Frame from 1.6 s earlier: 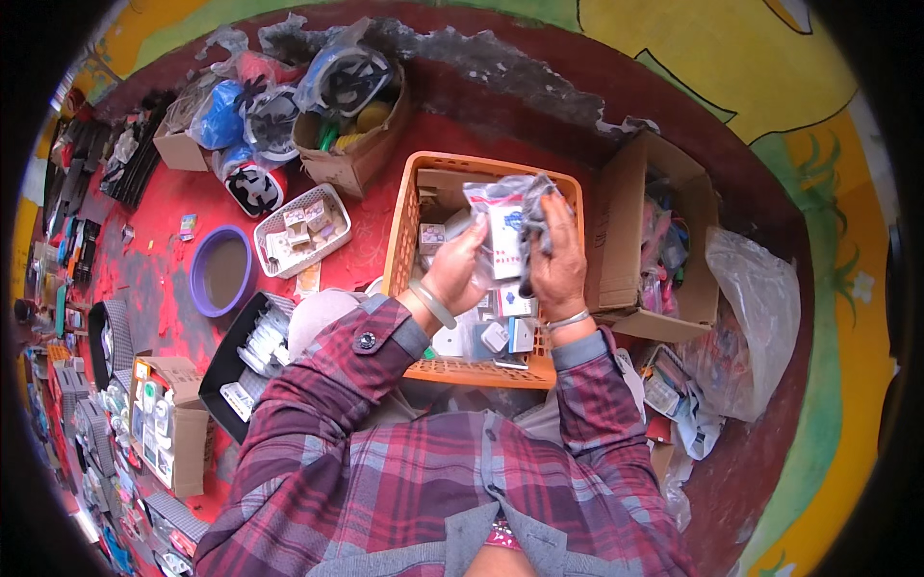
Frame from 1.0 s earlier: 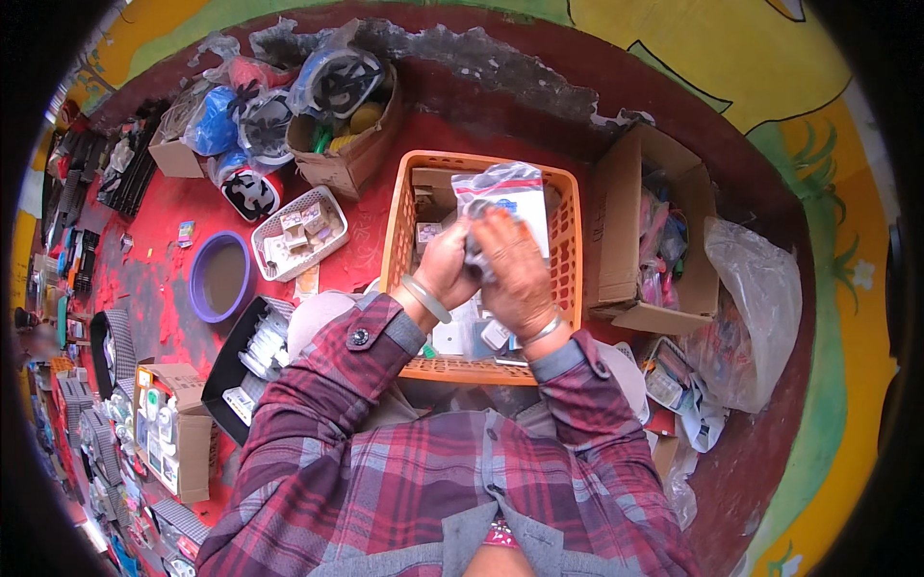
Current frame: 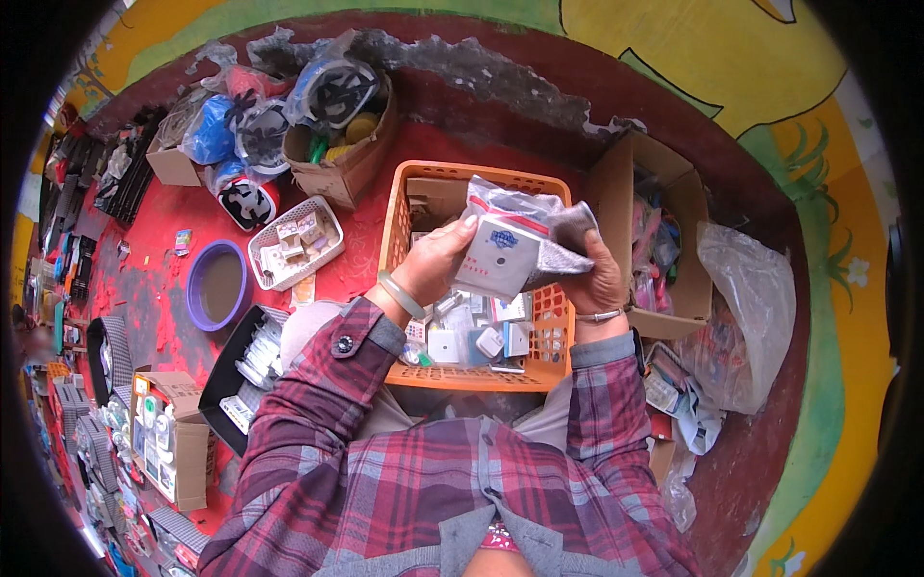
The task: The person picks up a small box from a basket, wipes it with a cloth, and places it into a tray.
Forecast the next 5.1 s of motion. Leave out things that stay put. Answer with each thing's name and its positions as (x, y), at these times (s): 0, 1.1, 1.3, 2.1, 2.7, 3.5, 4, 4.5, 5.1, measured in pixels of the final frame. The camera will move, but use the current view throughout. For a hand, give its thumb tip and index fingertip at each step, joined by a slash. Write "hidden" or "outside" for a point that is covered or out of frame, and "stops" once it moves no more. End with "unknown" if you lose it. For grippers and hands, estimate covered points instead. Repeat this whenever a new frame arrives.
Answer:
small white box in clear zip bag: (501, 250) (500, 260) (492, 236) (491, 242) (495, 240) (488, 232) (492, 245) (487, 306) (519, 289)
grey cloth: (569, 239) (613, 251) (579, 228) (542, 219) (540, 232) (518, 261) (578, 240) (502, 234) (550, 319)
left hand: (468, 218)/(494, 219) (486, 244)/(499, 239) (465, 212)/(488, 214) (462, 218)/(492, 220) (457, 215)/(483, 217) (461, 210)/(497, 216) (489, 253)/(509, 227) (508, 294)/(524, 261) (502, 314)/(527, 273)
right hand: (596, 230)/(563, 211) (658, 226)/(642, 212) (638, 235)/(591, 198) (514, 237)/(516, 227) (513, 244)/(511, 225) (467, 288)/(473, 264) (650, 231)/(615, 191) (483, 268)/(488, 222) (547, 240)/(532, 257)

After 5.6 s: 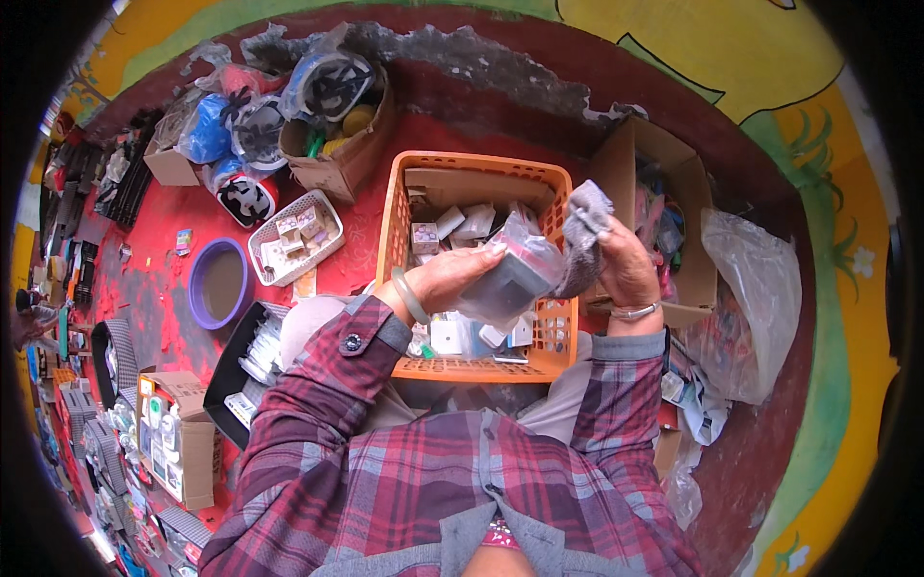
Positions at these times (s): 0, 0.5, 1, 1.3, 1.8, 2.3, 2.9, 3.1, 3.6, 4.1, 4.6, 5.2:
small white box in clear zip bag: (510, 281) (500, 304) (496, 304) (471, 268) (485, 303) (457, 250) (479, 280) (475, 264) (473, 234) (477, 223) (474, 236) (474, 211)
grey cloth: (583, 235) (543, 272) (538, 286) (609, 270) (532, 291) (605, 256) (537, 295) (556, 277) (603, 240) (484, 247) (498, 239) (506, 241)
left hand: (497, 249)/(519, 261) (511, 272)/(528, 267) (508, 272)/(513, 282) (452, 221)/(474, 234) (495, 259)/(504, 269) (432, 203)/(452, 210) (475, 235)/(486, 243) (465, 216)/(479, 225) (442, 202)/(469, 203) (461, 212)/(486, 214) (454, 207)/(483, 202) (433, 193)/(468, 185)
right hand: (606, 227)/(579, 201) (538, 268)/(520, 232) (525, 261)/(526, 258) (630, 226)/(618, 216) (511, 273)/(505, 262) (623, 219)/(596, 221) (516, 268)/(518, 267) (536, 255)/(538, 255) (676, 216)/(651, 199) (466, 270)/(474, 227) (500, 247)/(507, 207) (505, 238)/(518, 201)

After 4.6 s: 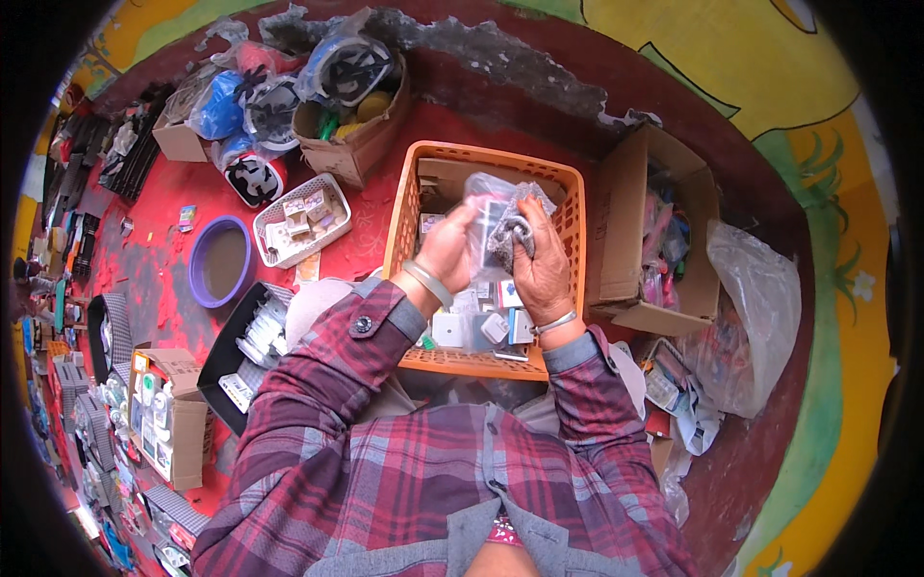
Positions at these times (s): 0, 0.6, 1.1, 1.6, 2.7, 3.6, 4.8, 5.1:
small white box in clear zip bag: (488, 228) (490, 203) (508, 244) (515, 231) (507, 255) (501, 213) stops
grey cloth: (513, 232) (520, 235) (536, 218) (585, 219) (592, 186) (642, 226) (567, 233) (544, 246)
left hand: (470, 198)/(499, 195) (451, 182)/(486, 176) (498, 223)/(521, 218) (480, 198)/(513, 200) (498, 223)/(522, 222) (453, 180)/(490, 177) (461, 189)/(495, 188) (459, 183)/(497, 180)
right hand: (515, 241)/(524, 201) (519, 233)/(535, 196) (529, 219)/(540, 186) (599, 206)/(605, 191) (523, 224)/(549, 186) (689, 219)/(673, 199) (599, 207)/(578, 204) (566, 204)/(542, 205)

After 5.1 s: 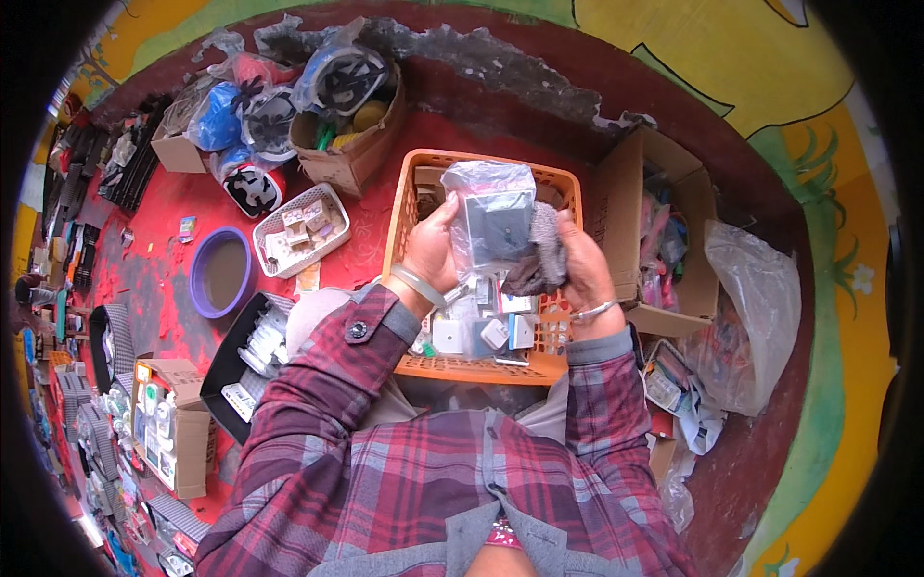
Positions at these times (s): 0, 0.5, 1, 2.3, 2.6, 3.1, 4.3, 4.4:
small white box in clear zip bag: (497, 222) (506, 234) (484, 206) (509, 296) (498, 292) (507, 293) (496, 275) (499, 269)
grey cloth: (540, 252) (557, 228) (568, 243) (571, 259) (566, 267) (528, 228) (525, 251) (532, 252)
left hand: (454, 192)/(491, 189) (498, 224)/(510, 209) (473, 203)/(480, 185) (510, 305)/(514, 278) (503, 292)/(504, 270) (512, 304)/(508, 279) (509, 279)/(510, 257) (507, 272)/(507, 253)
right hand: (560, 211)/(537, 212) (541, 218)/(540, 217) (609, 213)/(584, 213) (581, 224)/(574, 221) (586, 226)/(559, 220) (532, 233)/(541, 250) (527, 249)/(524, 232) (530, 250)/(529, 234)

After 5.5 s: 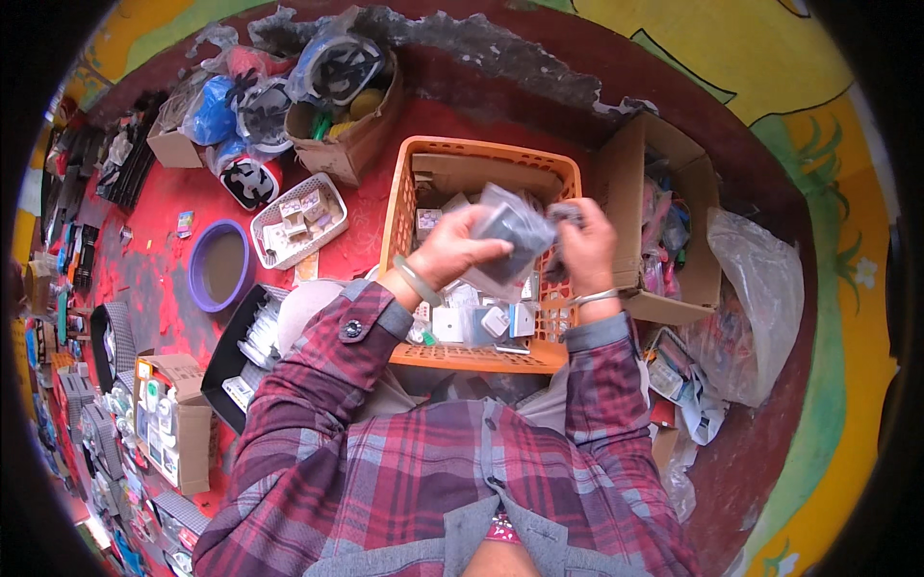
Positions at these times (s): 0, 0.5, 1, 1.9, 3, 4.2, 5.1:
small white box in clear zip bag: (511, 239) (492, 226) (511, 254) (503, 244) (494, 241) (524, 202) (485, 226)
grey cloth: (563, 228) (525, 191) (550, 217) (552, 242) (532, 242) (548, 226) (518, 185)
left hand: (505, 246)/(508, 222) (499, 230)/(509, 202) (505, 257)/(524, 222) (486, 200)/(517, 210) (477, 200)/(485, 218) (471, 199)/(488, 201) (471, 208)/(513, 209)
right hand: (561, 224)/(559, 209) (526, 224)/(530, 196) (565, 202)/(552, 212) (550, 215)/(549, 205) (530, 236)/(536, 228) (544, 215)/(546, 207) (507, 248)/(507, 212)

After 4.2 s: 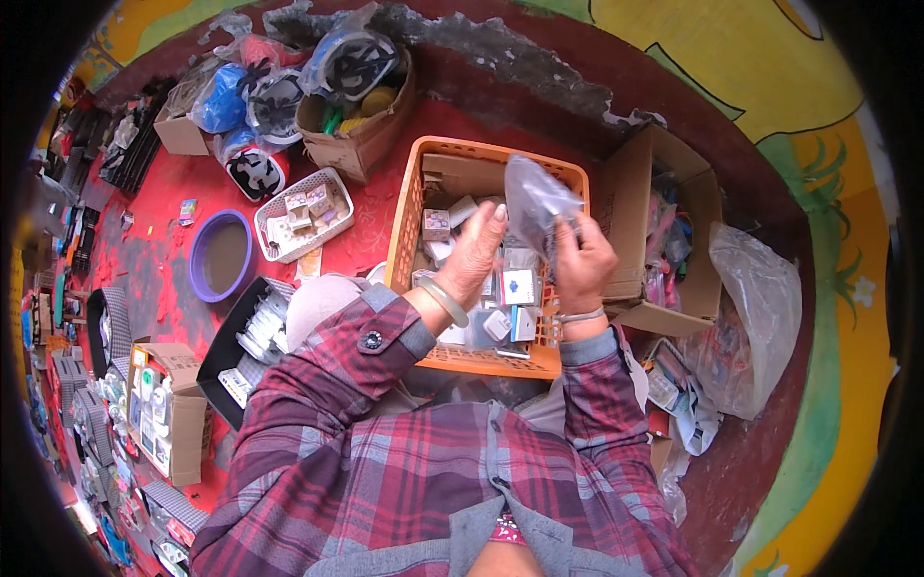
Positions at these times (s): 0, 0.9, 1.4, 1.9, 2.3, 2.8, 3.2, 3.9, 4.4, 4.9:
small white box in clear zip bag: (540, 208) (500, 230) (529, 257) (516, 234) (525, 235) (229, 278) (271, 377) (302, 357) (298, 344) hidden
grey cloth: (562, 234) (538, 191) (542, 217) (544, 206) (562, 193) (562, 293) (555, 318) (559, 330) (576, 296) (635, 247)
left hand: (489, 202)/(502, 205) (488, 211)/(529, 214) (532, 264)/(552, 261) (493, 210)/(526, 201) (487, 204)/(524, 198) (205, 299)/(214, 268) (265, 377)/(265, 370) (300, 351)/(284, 356) (278, 343)/(281, 342) (309, 169)/(322, 162)
right hand: (559, 222)/(561, 214) (523, 252)/(525, 217) (557, 217)/(547, 208) (552, 226)/(557, 199) (571, 217)/(562, 198) (581, 260)/(569, 261) (566, 283)/(559, 287) (565, 299)/(559, 307) (609, 268)/(590, 267) (666, 231)/(639, 217)

